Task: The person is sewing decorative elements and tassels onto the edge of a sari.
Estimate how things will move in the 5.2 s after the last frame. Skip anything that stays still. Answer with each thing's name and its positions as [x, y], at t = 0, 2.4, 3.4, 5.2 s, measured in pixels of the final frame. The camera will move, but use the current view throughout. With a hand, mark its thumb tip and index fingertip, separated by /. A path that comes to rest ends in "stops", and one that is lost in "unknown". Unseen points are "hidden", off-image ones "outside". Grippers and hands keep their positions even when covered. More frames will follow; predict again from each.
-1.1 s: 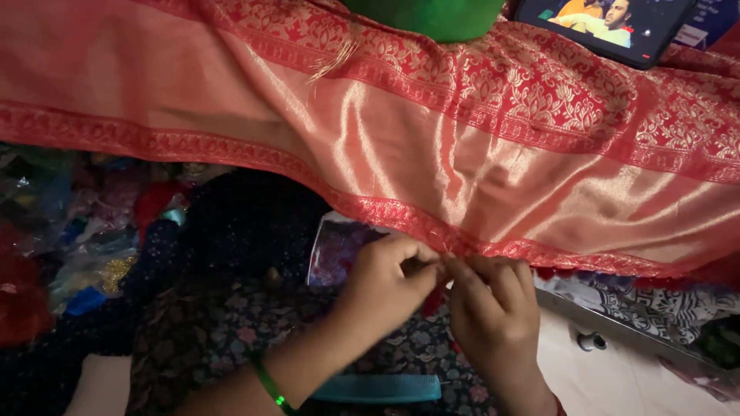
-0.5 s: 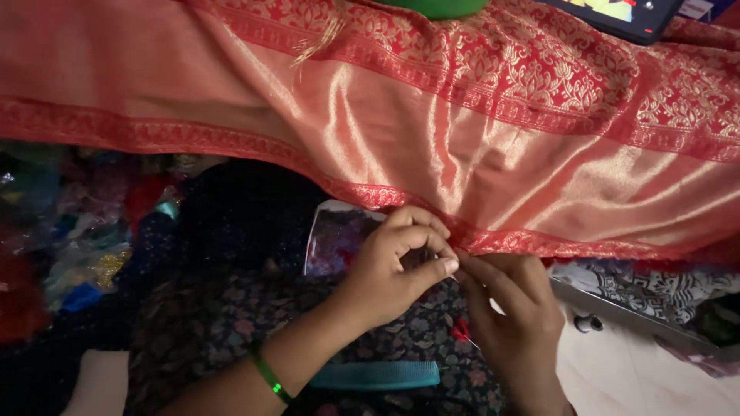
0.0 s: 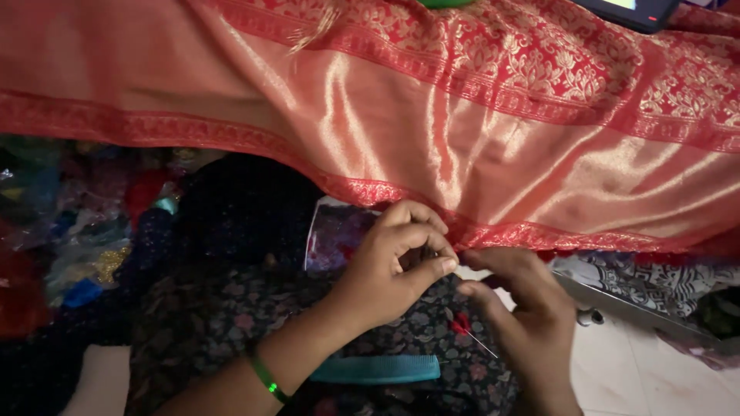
red and gold silk sari: [393, 111] [388, 105] [399, 89] [396, 109]
large black-handled scissors: hidden [503, 329] [564, 304] hidden
red silk thread bundle with needle: [445, 257] [443, 239] [437, 242] [425, 318]
left hand: [453, 265]/[447, 261] [428, 247]/[424, 250] [442, 238]/[448, 240] [431, 294]/[445, 306]
right hand: [470, 282]/[478, 258] [535, 386]/[525, 386] [576, 367]/[594, 324] unknown

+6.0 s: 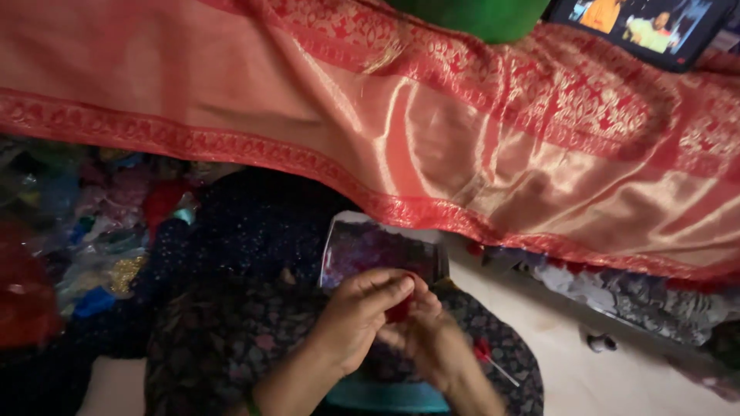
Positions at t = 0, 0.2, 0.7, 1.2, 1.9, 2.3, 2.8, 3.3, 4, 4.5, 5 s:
red and gold silk sari: [445, 139] [445, 139] [445, 139] [448, 137] [475, 140] [507, 141] [507, 140] [492, 135] [495, 134] [480, 134] [472, 141]
red silk thread bundle with needle: [400, 306] [410, 305] [448, 316] [489, 327] [490, 329] [471, 290] [474, 297] [478, 305] [476, 314] [496, 302] [498, 283]
left hand: [404, 283]/[419, 290] [401, 289]/[414, 290] [429, 309]/[436, 275] [468, 259]/[465, 235] [491, 238]/[498, 252] [476, 259]/[482, 258] [481, 272]/[485, 267] [482, 266]/[488, 282] [499, 260]/[511, 268] [505, 262]/[524, 276] [497, 259]/[514, 270]
right hand: [415, 297]/[397, 285] [430, 275]/[423, 269] [425, 294]/[424, 290] [509, 310]/[505, 305] [519, 311]/[517, 307] [489, 281]/[481, 279] [497, 286]/[488, 276] [481, 282]/[478, 277] [529, 281]/[543, 282] [569, 264]/[577, 266] [545, 278]/[565, 280]

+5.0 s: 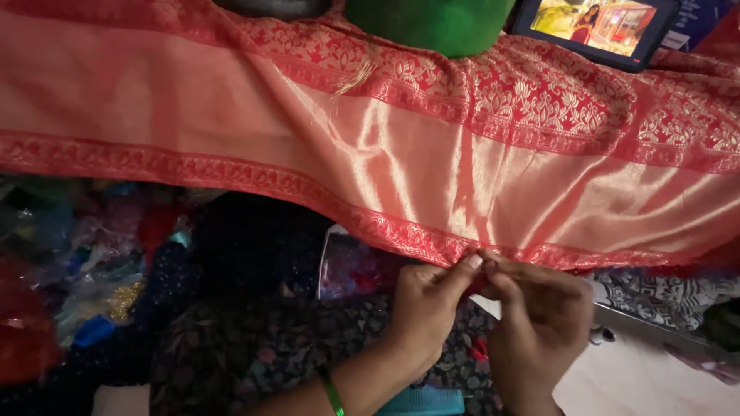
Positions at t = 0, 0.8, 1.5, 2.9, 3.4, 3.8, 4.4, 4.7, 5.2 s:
red and gold silk sari: [423, 150] [429, 151] [427, 149] [427, 141] [427, 149] [430, 147] [427, 143] stops
blue plastic comb: [419, 403] [419, 403] [419, 403] [419, 403] [419, 403] [419, 403] [419, 403] [419, 403] [396, 399]
red silk thread bundle with needle: [476, 283] [482, 295] [470, 280] [520, 250] [491, 269] [463, 286] [473, 281] [445, 286] [446, 286]
left hand: [475, 260]/[492, 270] [480, 258]/[496, 257] [446, 310]/[437, 260] [470, 257]/[482, 255] [458, 283]/[460, 276] [458, 280]/[475, 284] [458, 262]/[454, 243] [463, 257]/[464, 242] [467, 256]/[469, 252]
right hand: [519, 275]/[537, 276] [541, 247]/[539, 246] [546, 247]/[560, 246] [608, 227]/[632, 235] [595, 259]/[610, 253] [517, 335]/[484, 324] [473, 270]/[460, 279] [456, 320]/[448, 314] [404, 406]/[389, 390]

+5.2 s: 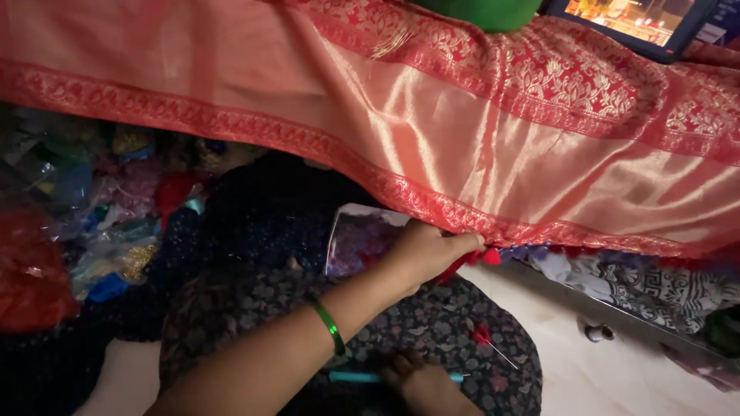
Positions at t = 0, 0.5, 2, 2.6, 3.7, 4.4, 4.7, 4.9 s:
red and gold silk sari: [451, 120] [452, 115] [446, 122] [443, 126] [431, 149] stops
blue plastic comb: [395, 377] [545, 287] [532, 294] [411, 374] [408, 363] stops
left hand: [479, 239]/[481, 235] [480, 243]/[481, 257] [474, 245]/[476, 261] [471, 247]/[475, 258] [459, 262]/[463, 260] [409, 236]/[415, 238] [462, 249]/[463, 258] [457, 263]/[456, 260]
right hand: [402, 384]/[389, 369] [544, 302]/[522, 269] [533, 309]/[506, 287] [454, 384]/[440, 363] [472, 252]/[469, 234] [462, 260]/[443, 262] [456, 274]/[445, 268] [468, 262]/[461, 247]

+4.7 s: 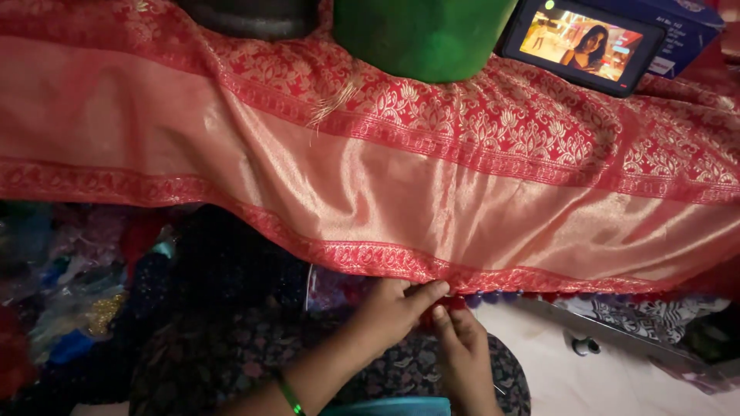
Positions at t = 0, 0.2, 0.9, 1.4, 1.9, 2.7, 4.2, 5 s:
red and gold silk sari: [402, 180] [405, 182] [401, 181] [390, 185] [397, 187] [421, 177] [429, 185] [419, 180]
red silk thread bundle with needle: [432, 314] [442, 299] [446, 300] [433, 322] hidden hidden hidden hidden
thin gold thread strand: hidden hidden hidden hidden hidden hidden [335, 167] [377, 229]
left hand: [442, 288]/[444, 296] [437, 303]/[437, 297] [444, 302]/[448, 297] [443, 301]/[448, 299] [452, 299]/[458, 299] [456, 295]/[457, 285] [451, 287]/[448, 286] [446, 288]/[447, 279]
right hand: [438, 310]/[427, 304] [449, 300]/[442, 283] [453, 298]/[449, 281] [444, 306]/[427, 299] [500, 323]/[494, 317] [365, 158]/[338, 136] [353, 211]/[341, 213] [398, 257]/[380, 250]

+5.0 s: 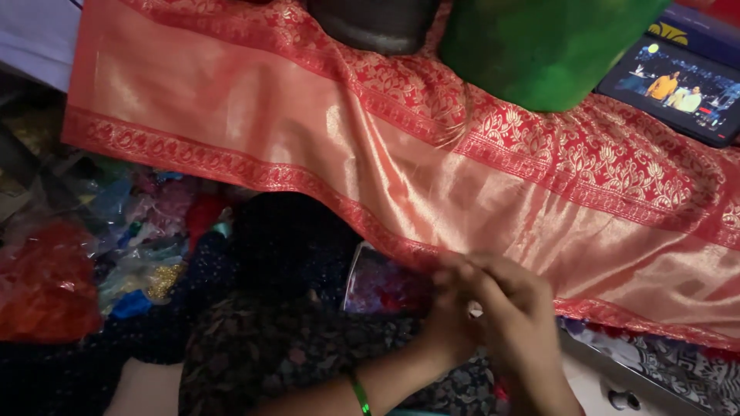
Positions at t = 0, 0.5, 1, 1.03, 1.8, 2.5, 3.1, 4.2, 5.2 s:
red and gold silk sari: [488, 202] [482, 189] [482, 189] [483, 187] [485, 182] [490, 183] [489, 192] [488, 177] [497, 186]
red silk thread bundle with needle: hidden [515, 335] [507, 325] [507, 327] [515, 329] [515, 329] [514, 335] [506, 324] [508, 321]
thin gold thread strand: [453, 240] [506, 345] [524, 342] [522, 347] [490, 336] [510, 345] [510, 327] [494, 333] [511, 332]
left hand: [499, 313]/[502, 304] [509, 317]/[518, 329] [500, 309]/[511, 320] [502, 310]/[513, 322] [508, 311]/[518, 320] [515, 313]/[525, 326] [511, 332]/[513, 331] [497, 323]/[499, 318] [499, 322]/[503, 320]
right hand: [471, 271]/[452, 261] [519, 382]/[501, 381] unknown

